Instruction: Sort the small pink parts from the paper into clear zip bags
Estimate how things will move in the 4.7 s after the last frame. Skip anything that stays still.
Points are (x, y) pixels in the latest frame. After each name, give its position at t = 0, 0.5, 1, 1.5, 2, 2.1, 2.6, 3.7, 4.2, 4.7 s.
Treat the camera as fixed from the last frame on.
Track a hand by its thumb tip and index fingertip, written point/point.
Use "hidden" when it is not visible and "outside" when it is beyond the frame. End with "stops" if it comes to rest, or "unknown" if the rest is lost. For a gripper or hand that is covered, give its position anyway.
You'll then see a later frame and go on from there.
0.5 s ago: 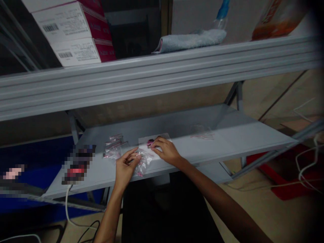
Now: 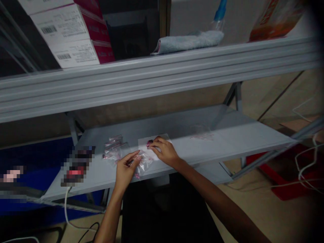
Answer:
clear zip bag: (143, 163) (143, 164) (139, 165) (143, 167) stops
left hand: (142, 158)/(141, 152) (142, 158)/(141, 152) (137, 156)/(135, 148) (138, 160)/(139, 158) (140, 161)/(140, 160) stops
right hand: (151, 149)/(148, 148) (149, 152)/(147, 152) (146, 157)/(143, 158) (149, 159)/(151, 161) (148, 163)/(144, 156) (145, 163)/(143, 158) (144, 160)/(144, 162) stops

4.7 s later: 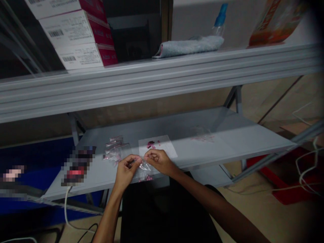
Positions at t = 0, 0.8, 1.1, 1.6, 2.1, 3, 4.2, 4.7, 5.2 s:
clear zip bag: (144, 170) (143, 173) (148, 169) (129, 158) (126, 157) (121, 154) stops
clear zip bag: hidden hidden hidden hidden hidden (157, 168) (145, 169) (143, 165) (145, 170)
left hand: (142, 160)/(142, 160) (142, 162)/(142, 163) (142, 160)/(141, 162) (122, 152)/(122, 149) (131, 158)/(128, 149) (159, 174)/(157, 161) (146, 160)/(146, 153) (141, 155)/(141, 150) (144, 159)/(143, 154)
right hand: (145, 159)/(145, 161) (145, 161)/(146, 166) (149, 156)/(152, 163) (149, 153)/(151, 160) (175, 135)/(174, 136) (169, 164)/(165, 166) (150, 161)/(149, 162) (154, 148)/(153, 148) (150, 154)/(150, 154)

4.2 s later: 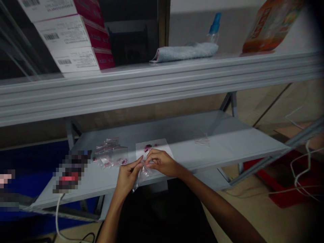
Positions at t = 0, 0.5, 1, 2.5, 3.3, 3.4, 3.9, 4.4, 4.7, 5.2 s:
left hand: (143, 165)/(143, 157) (138, 160)/(138, 154) (140, 164)/(140, 158) (141, 163)/(141, 158) stops
right hand: (146, 166)/(146, 166) (151, 152)/(150, 152) (147, 159)/(147, 158) (159, 148)/(156, 147) (152, 153)/(147, 151) (155, 150)/(149, 147) (158, 150)/(151, 146) (158, 149)/(153, 146) (154, 152)/(150, 150) (148, 159)/(148, 159)

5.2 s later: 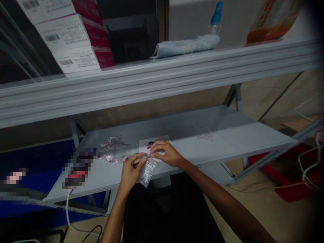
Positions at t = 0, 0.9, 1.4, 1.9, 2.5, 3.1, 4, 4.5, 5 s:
right hand: (151, 155)/(151, 155) (154, 153)/(151, 152) (154, 153)/(151, 150) (154, 152)/(151, 150) (148, 161)/(146, 153) (152, 151)/(147, 149) (152, 153)/(150, 155) (147, 160)/(145, 156) (158, 146)/(155, 145)

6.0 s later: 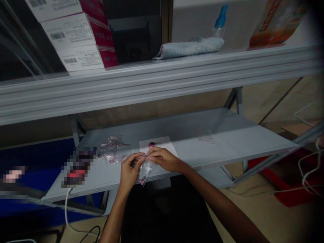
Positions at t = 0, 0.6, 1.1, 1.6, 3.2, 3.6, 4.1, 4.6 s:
clear zip bag: (145, 171) (147, 171) (146, 170) (144, 170) (118, 157) stops
left hand: (145, 159)/(144, 155) (144, 160)/(143, 160) (144, 159)/(143, 159) (142, 159)/(142, 159) (107, 158)/(106, 153) (142, 166)/(145, 165) (145, 163)/(141, 153) (145, 161)/(143, 156)

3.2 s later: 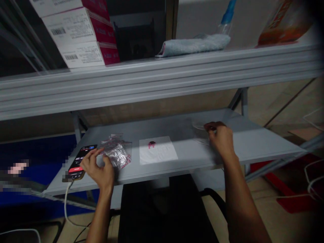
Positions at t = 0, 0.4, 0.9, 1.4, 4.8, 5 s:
clear zip bag: hidden (146, 168) (143, 171) (143, 169) (138, 167) (140, 169)
left hand: (106, 155)/(106, 150) (140, 165)/(144, 165) (143, 162)/(141, 152) (143, 160)/(142, 155) (138, 159)/(137, 155) (141, 161)/(142, 156)

